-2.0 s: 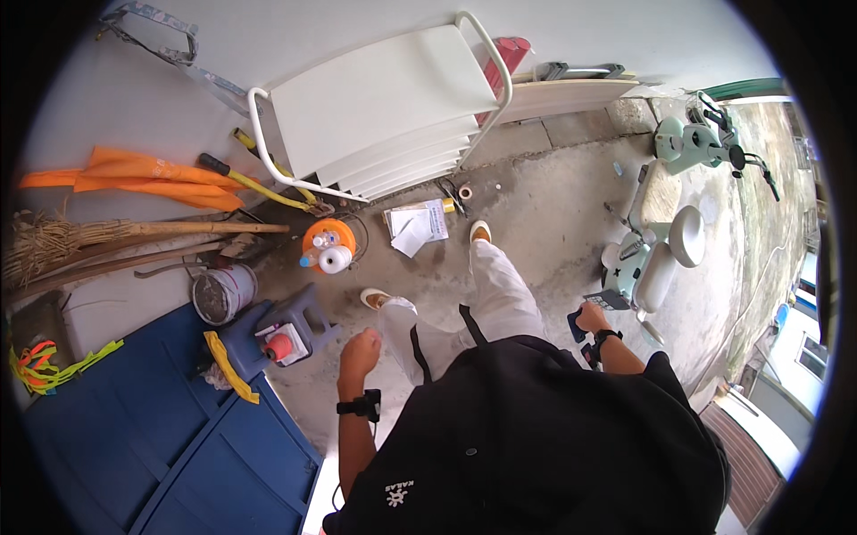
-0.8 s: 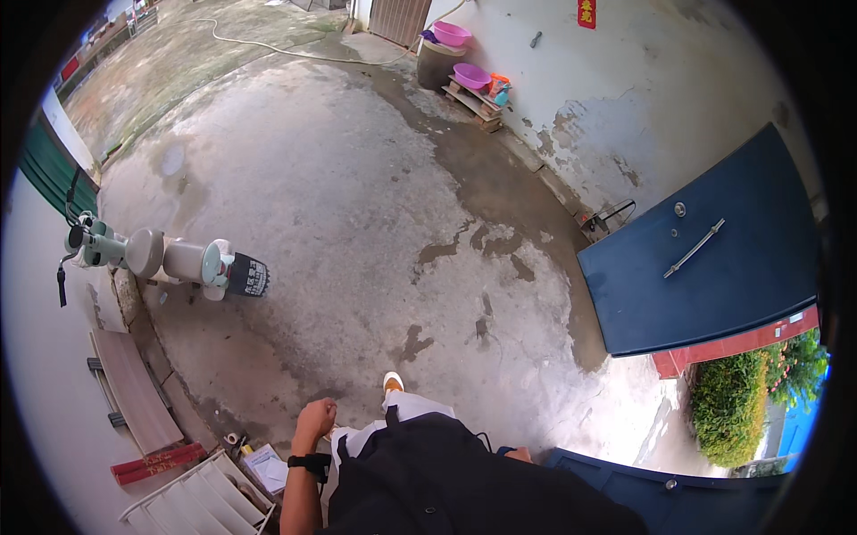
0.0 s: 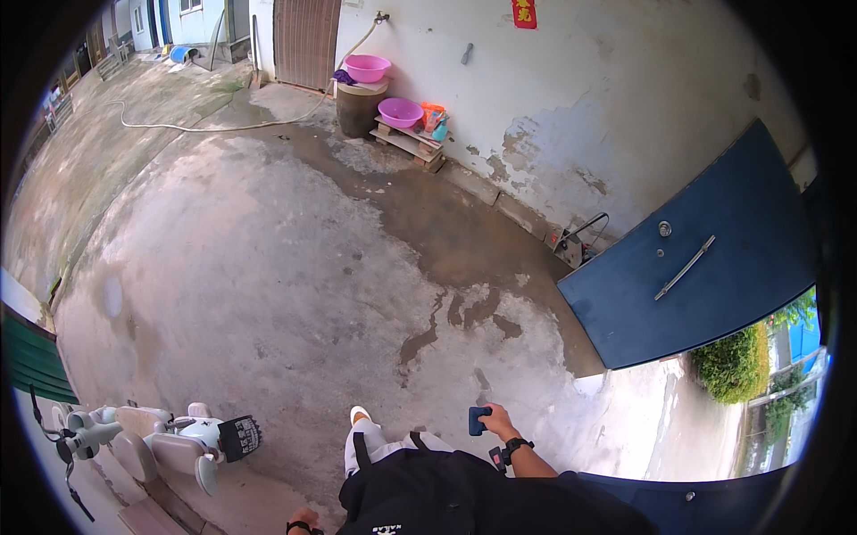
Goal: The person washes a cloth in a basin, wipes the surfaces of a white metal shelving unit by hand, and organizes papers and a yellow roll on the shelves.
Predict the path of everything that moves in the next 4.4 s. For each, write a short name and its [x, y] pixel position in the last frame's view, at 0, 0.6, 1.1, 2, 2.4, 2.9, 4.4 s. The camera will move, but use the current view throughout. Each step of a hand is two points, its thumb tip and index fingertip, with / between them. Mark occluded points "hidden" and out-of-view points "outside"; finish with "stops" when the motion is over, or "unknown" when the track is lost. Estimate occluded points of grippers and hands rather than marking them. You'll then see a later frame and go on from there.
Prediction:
dark blue cloth: [477, 420] [427, 256] [394, 156] [416, 138] [364, 60] [357, 66] [355, 70]
left hand: [328, 469]/[327, 470] [329, 258]/[329, 260] [275, 269]/[275, 277] [352, 93]/[352, 96] [362, 59]/[361, 63] [354, 64]/[358, 65] [349, 72]/[351, 72]
right hand: [486, 434]/[489, 424] [472, 392]/[476, 390] [400, 160]/[402, 156] [419, 135]/[422, 138] [366, 60]/[365, 59] [363, 63]/[366, 65] [365, 70]/[364, 71]

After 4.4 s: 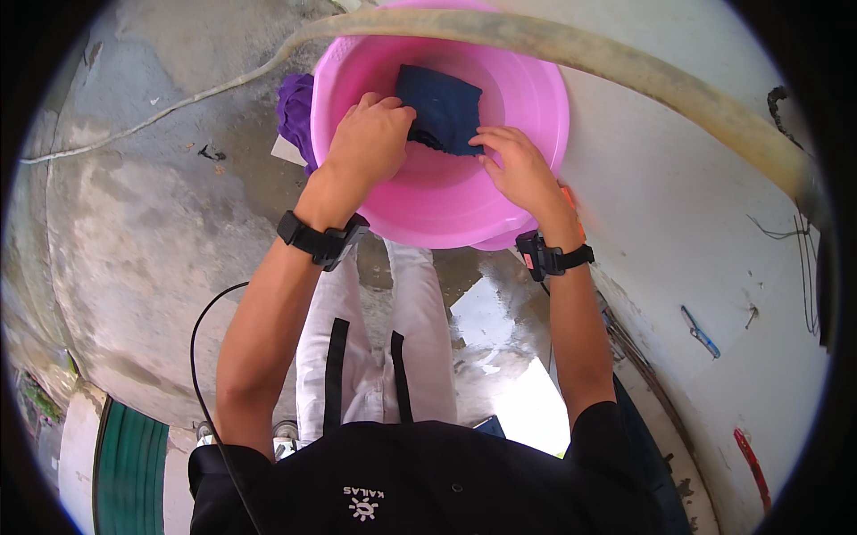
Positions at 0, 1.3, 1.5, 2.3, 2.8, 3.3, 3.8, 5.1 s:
dark blue cloth: [439, 110] [455, 124] [453, 148] [452, 125] [440, 136] [449, 133] [469, 107] [448, 140]
left hand: [403, 138]/[416, 117] [441, 153]/[449, 124] [442, 155]/[440, 137] [435, 130]/[443, 121] [420, 140]/[423, 135] [412, 131]/[413, 120] [483, 96]/[476, 103] [419, 163]/[417, 152]
right hand: [493, 159]/[489, 142] [468, 160]/[461, 131] [468, 142]/[461, 126] [471, 147]/[467, 129] [434, 172]/[444, 157] [478, 133]/[475, 133] [488, 104]/[481, 110] [461, 188]/[472, 181]

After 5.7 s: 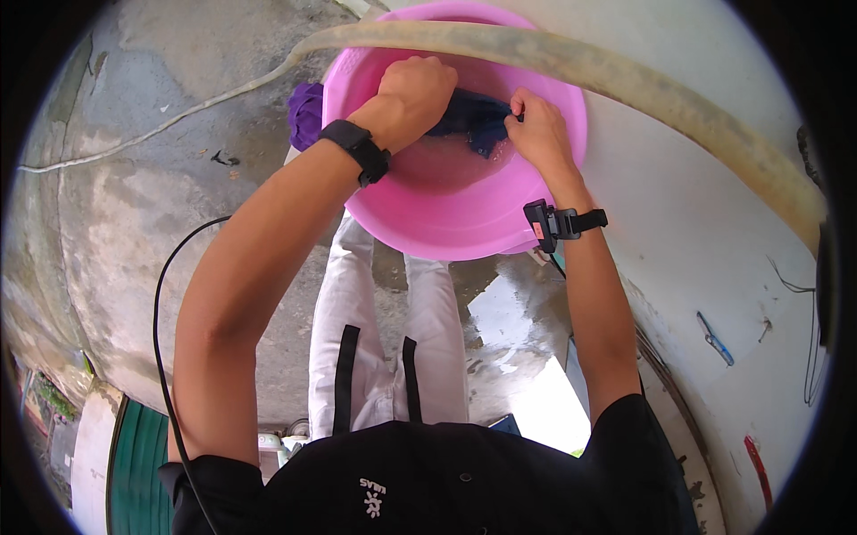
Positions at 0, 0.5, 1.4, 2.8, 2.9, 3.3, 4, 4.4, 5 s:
dark blue cloth: [473, 119] [458, 123] [464, 115] [490, 137] [494, 144] [476, 154] [465, 113] [471, 124] [465, 128]
left hand: [438, 99]/[440, 90] [428, 136]/[431, 122] [426, 128]/[428, 118] [459, 153]/[505, 117] [473, 157]/[509, 129] [466, 162]/[465, 152] [450, 131]/[449, 85] [458, 137]/[455, 99] [433, 110]/[440, 97]
right hand: [516, 126]/[526, 118] [483, 152]/[483, 125] [496, 149]/[495, 127] [485, 148]/[488, 137] [479, 169]/[485, 158] [472, 168]/[476, 164] [454, 154]/[481, 109] [472, 139]/[482, 114] [493, 121]/[492, 108]

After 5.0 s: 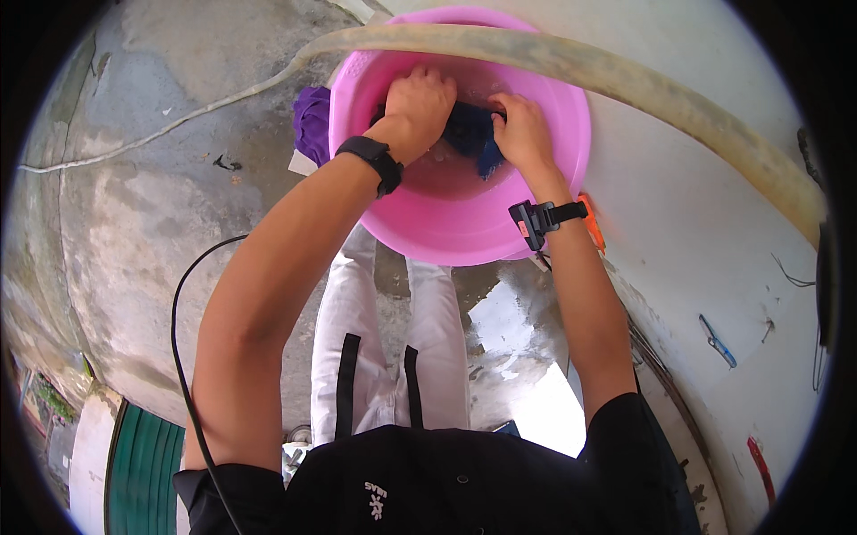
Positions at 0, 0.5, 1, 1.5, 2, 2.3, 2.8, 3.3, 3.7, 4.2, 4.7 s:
dark blue cloth: [470, 132] [461, 130] [463, 110] [468, 138] [505, 123] [493, 131] [494, 127] [534, 128] [536, 178] hidden hidden
left hand: [438, 114]/[445, 101] [435, 137]/[436, 127] [443, 108]/[450, 87] [437, 134]/[440, 123] [485, 145]/[492, 102] [476, 138]/[486, 114] [485, 162]/[490, 146] [503, 165]/[557, 148] [526, 188]/[561, 189] [493, 168]/[519, 150] [508, 187]/[530, 171]
right hand: [498, 126]/[497, 112] [469, 158]/[472, 148] [477, 128]/[488, 107] [483, 146]/[486, 142] [541, 141]/[539, 120] [520, 166]/[521, 124] [484, 134]/[489, 119] [539, 149]/[533, 146] [525, 219]/[544, 202] [474, 190]/[481, 185] [502, 205]/[520, 209]

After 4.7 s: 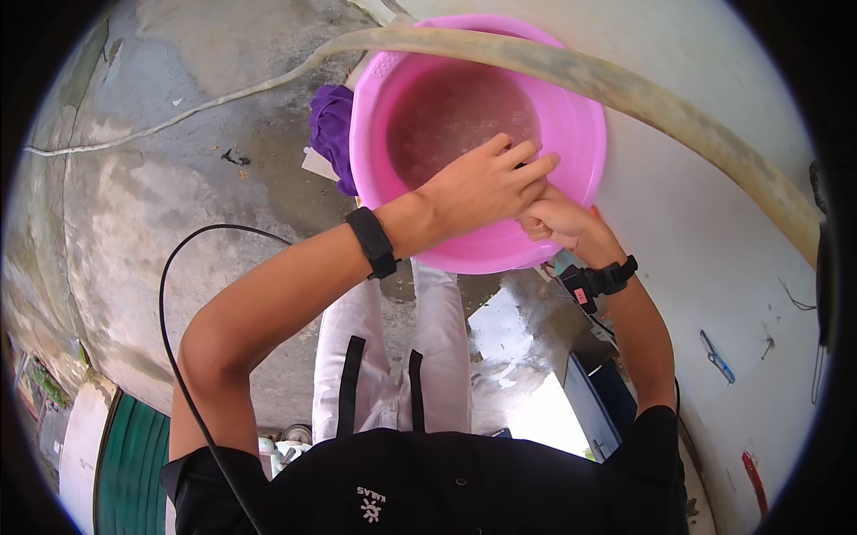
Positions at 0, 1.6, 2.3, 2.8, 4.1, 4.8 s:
dark blue cloth: hidden hidden hidden hidden [576, 305] [603, 455]
left hand: [521, 199]/[544, 185] [506, 209]/[508, 198] [543, 261]/[557, 248] [600, 305]/[634, 299] [542, 328]/[586, 289] [604, 468]/[608, 453]
right hand: [514, 216]/[531, 222] [485, 235]/[494, 232] [532, 265]/[540, 263] [571, 320]/[587, 328] [564, 332]/[589, 286] [571, 468]/[586, 461]

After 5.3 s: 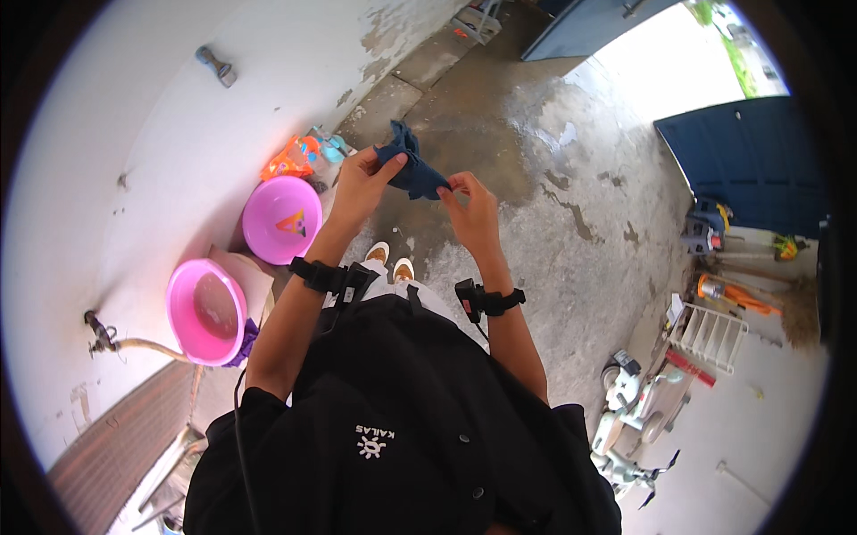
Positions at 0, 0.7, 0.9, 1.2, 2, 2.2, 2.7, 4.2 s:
dark blue cloth: [411, 167] [541, 277] [572, 295] [610, 308] [688, 286] [698, 270] [720, 250] [742, 330]
left hand: [410, 169]/[413, 168] [539, 276]/[532, 272] [571, 290]/[566, 286] [615, 302]/[609, 296] [695, 279]/[693, 277] [702, 266]/[700, 264] [724, 243]/[722, 237] [743, 325]/[743, 322]
right hand: [447, 200]/[460, 186] [526, 310]/[532, 305] [555, 324]/[559, 320] [601, 337]/[601, 336] [677, 304]/[675, 307] [688, 282]/[686, 285] [721, 255]/[719, 254] [740, 338]/[739, 337]

